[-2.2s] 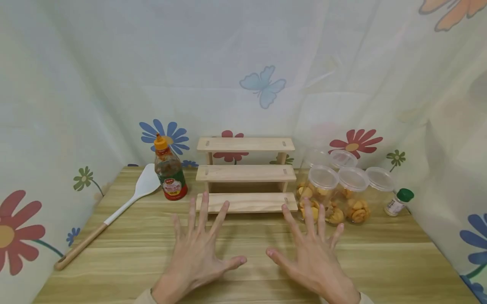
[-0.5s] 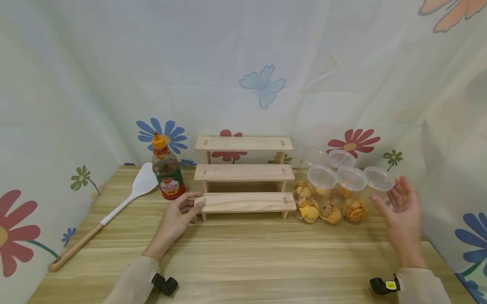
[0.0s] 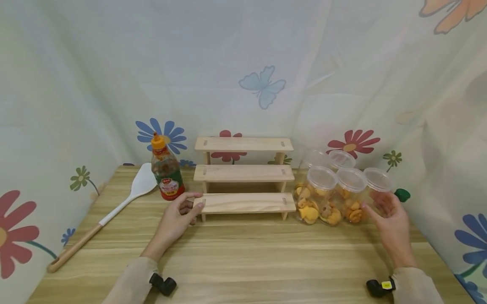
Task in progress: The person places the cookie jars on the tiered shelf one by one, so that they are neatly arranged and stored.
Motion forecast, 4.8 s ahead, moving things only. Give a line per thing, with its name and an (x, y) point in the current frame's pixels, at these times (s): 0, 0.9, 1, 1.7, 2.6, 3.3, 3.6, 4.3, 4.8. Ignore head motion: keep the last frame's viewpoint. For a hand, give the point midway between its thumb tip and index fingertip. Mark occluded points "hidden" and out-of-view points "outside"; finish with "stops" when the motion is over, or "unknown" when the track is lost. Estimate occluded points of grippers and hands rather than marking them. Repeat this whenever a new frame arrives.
tall clear jar of pretzel cookies: (364, 197) (366, 196) (366, 195) (396, 178) (367, 118) (270, 106) (246, 111) (219, 121) (217, 115)
right hand: (359, 195) (355, 201) (356, 201) (377, 185) (347, 133) (262, 119) (239, 123) (215, 130) (214, 130)

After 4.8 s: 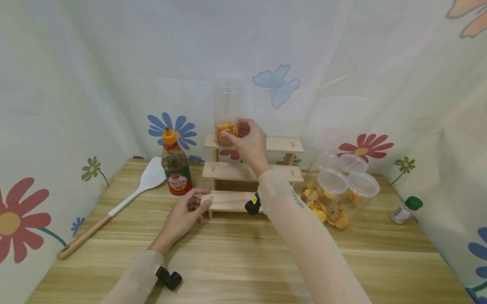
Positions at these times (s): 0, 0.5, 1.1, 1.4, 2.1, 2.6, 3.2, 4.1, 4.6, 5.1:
right hand: (225, 127) (229, 131) (247, 132) (269, 134) (355, 149) (368, 171) (351, 187) (338, 199) (337, 203) (336, 203)

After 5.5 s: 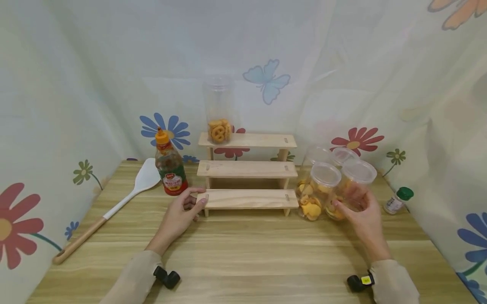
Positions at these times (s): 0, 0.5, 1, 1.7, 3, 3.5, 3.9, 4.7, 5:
tall clear jar of brown and yellow cookies: (346, 191) (365, 179) (379, 162) (372, 133) (292, 116) (268, 113) (262, 116) (257, 114) (256, 114)
right hand: (335, 193) (350, 181) (362, 163) (352, 134) (279, 117) (260, 117) (254, 120) (250, 120) (249, 120)

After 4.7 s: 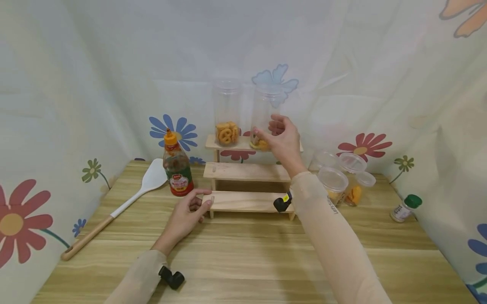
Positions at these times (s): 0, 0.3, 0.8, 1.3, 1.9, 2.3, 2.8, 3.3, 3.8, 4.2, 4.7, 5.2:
right hand: (258, 123) (257, 122) (257, 125) (261, 125) (279, 123) (303, 134) (327, 155) (327, 176) (316, 191) (313, 195) stops

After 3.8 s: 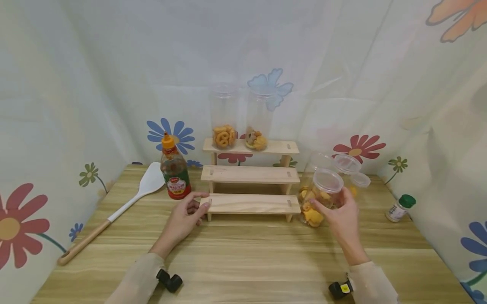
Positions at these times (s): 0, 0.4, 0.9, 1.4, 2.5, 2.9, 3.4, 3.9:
tall clear jar of yellow cookies: (320, 198) (319, 198) (320, 198) (320, 198) (322, 172) (313, 140) (299, 131) (296, 126)
right hand: (312, 191) (309, 196) (309, 196) (309, 196) (309, 168) (300, 136) (291, 126) (288, 123)

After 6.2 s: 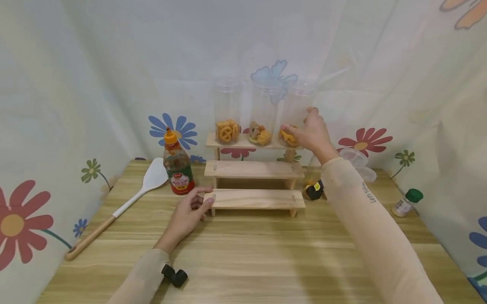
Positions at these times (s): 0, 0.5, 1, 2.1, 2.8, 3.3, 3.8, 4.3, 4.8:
small clear jar of orange cookies: (363, 182) (363, 182) (363, 182) (363, 182) (360, 183) (360, 183) (360, 183) (367, 179) (387, 169)
right hand: (289, 118) (305, 114) (361, 132) (367, 167) (356, 176) (352, 180) (351, 180) (357, 177) (375, 168)

